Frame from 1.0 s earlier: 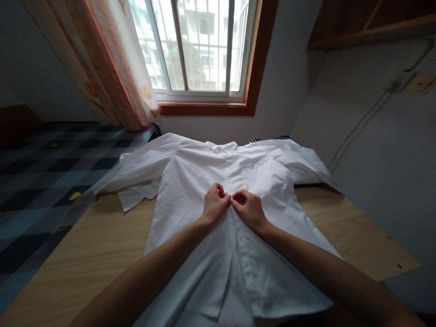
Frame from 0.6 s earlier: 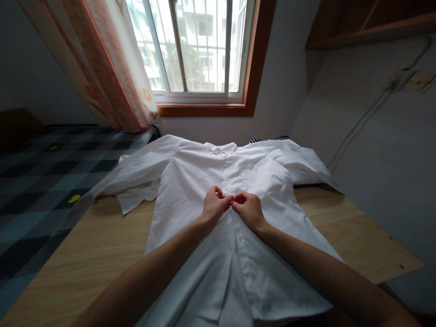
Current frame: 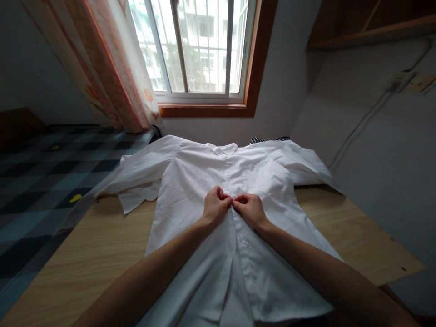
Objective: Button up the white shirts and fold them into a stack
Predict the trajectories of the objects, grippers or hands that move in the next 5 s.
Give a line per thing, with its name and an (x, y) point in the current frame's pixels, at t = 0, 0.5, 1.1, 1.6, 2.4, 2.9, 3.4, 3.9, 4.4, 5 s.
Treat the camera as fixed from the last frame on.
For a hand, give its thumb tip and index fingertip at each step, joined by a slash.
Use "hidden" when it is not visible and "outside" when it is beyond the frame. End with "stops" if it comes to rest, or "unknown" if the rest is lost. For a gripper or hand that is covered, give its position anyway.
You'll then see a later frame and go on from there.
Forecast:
white button-up shirt: (234, 210) (234, 209) (233, 209) (234, 209) (233, 207) (230, 206) (230, 196) (231, 189) (231, 190) (233, 193)
right hand: (232, 202)/(232, 204) (233, 201)/(235, 200) (233, 202)/(232, 200) (233, 202)/(231, 202) (238, 191)/(240, 192) (275, 167)/(287, 156) (289, 144)/(294, 142) (272, 154)/(277, 143) (240, 242)/(245, 236) (244, 231)/(249, 229)

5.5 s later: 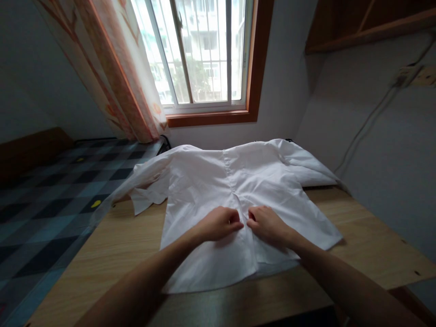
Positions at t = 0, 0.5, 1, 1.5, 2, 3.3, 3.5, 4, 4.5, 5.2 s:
left hand: (243, 228)/(238, 232) (236, 222)/(238, 224) (239, 220)/(238, 224) (236, 219)/(238, 224) (238, 219)/(237, 223) (239, 217)/(234, 212) (236, 220)/(233, 211) (235, 215)/(235, 214) (234, 220)/(236, 216) (232, 218)/(237, 217)
right hand: (251, 219)/(252, 223) (244, 223)/(247, 220) (248, 211)/(247, 216) (245, 217)/(243, 220) (242, 217)/(239, 220) (240, 221)/(240, 225) (240, 221)/(240, 228) (241, 218)/(240, 223) (243, 217)/(242, 225) (242, 217)/(244, 226)

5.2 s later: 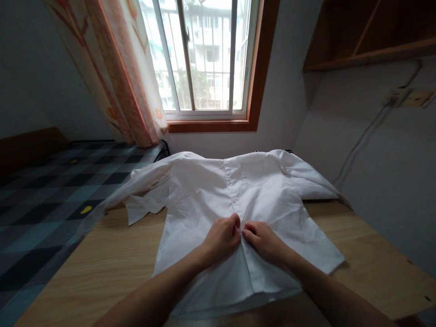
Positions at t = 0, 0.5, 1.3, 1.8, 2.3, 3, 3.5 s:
white button-up shirt: (234, 208) (235, 223) (235, 226) (234, 219) (233, 219) (230, 210) (231, 215)
left hand: (234, 231)/(239, 230) (241, 304)/(247, 250) (144, 180)/(147, 184) (185, 151)/(178, 147) unknown
right hand: (244, 231)/(246, 240) (264, 278)/(256, 240) (244, 193)/(246, 179) (260, 160)/(262, 154) (263, 157)/(268, 164) (281, 148)/(281, 147) (262, 179)/(263, 171)

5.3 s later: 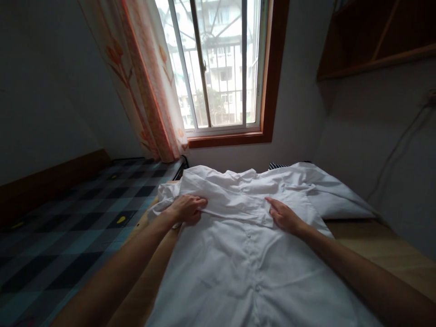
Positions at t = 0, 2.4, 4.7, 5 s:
white button-up shirt: (251, 241) (252, 243) (256, 232) (263, 233)

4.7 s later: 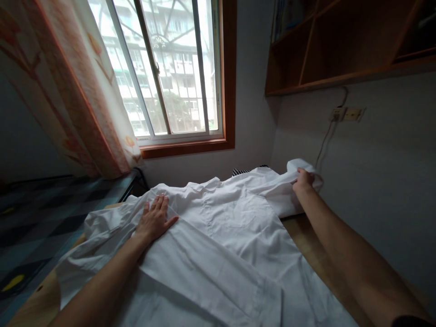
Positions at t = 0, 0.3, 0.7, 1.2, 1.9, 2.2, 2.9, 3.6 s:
left hand: (178, 215)/(169, 197) (193, 211)/(211, 213) (200, 224)/(214, 241) (195, 249)/(201, 237) (188, 255)/(190, 243) (206, 277)/(212, 251) (210, 298)/(216, 260) (206, 321)/(216, 275)
right hand: (297, 166)/(297, 163) (255, 217)/(245, 208) (269, 202)/(259, 189) (278, 197)/(272, 194) (261, 189)/(261, 185) (241, 189)/(243, 181) (231, 201)/(238, 187) (246, 210)/(245, 199)

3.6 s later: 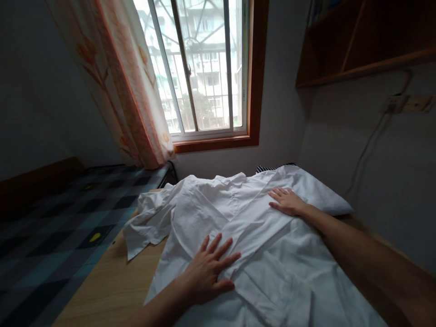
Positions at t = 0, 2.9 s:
white button-up shirt: (251, 245) (273, 259)
left hand: (234, 290)/(242, 256) (236, 239)/(238, 219)
right hand: (271, 204)/(269, 193) outside

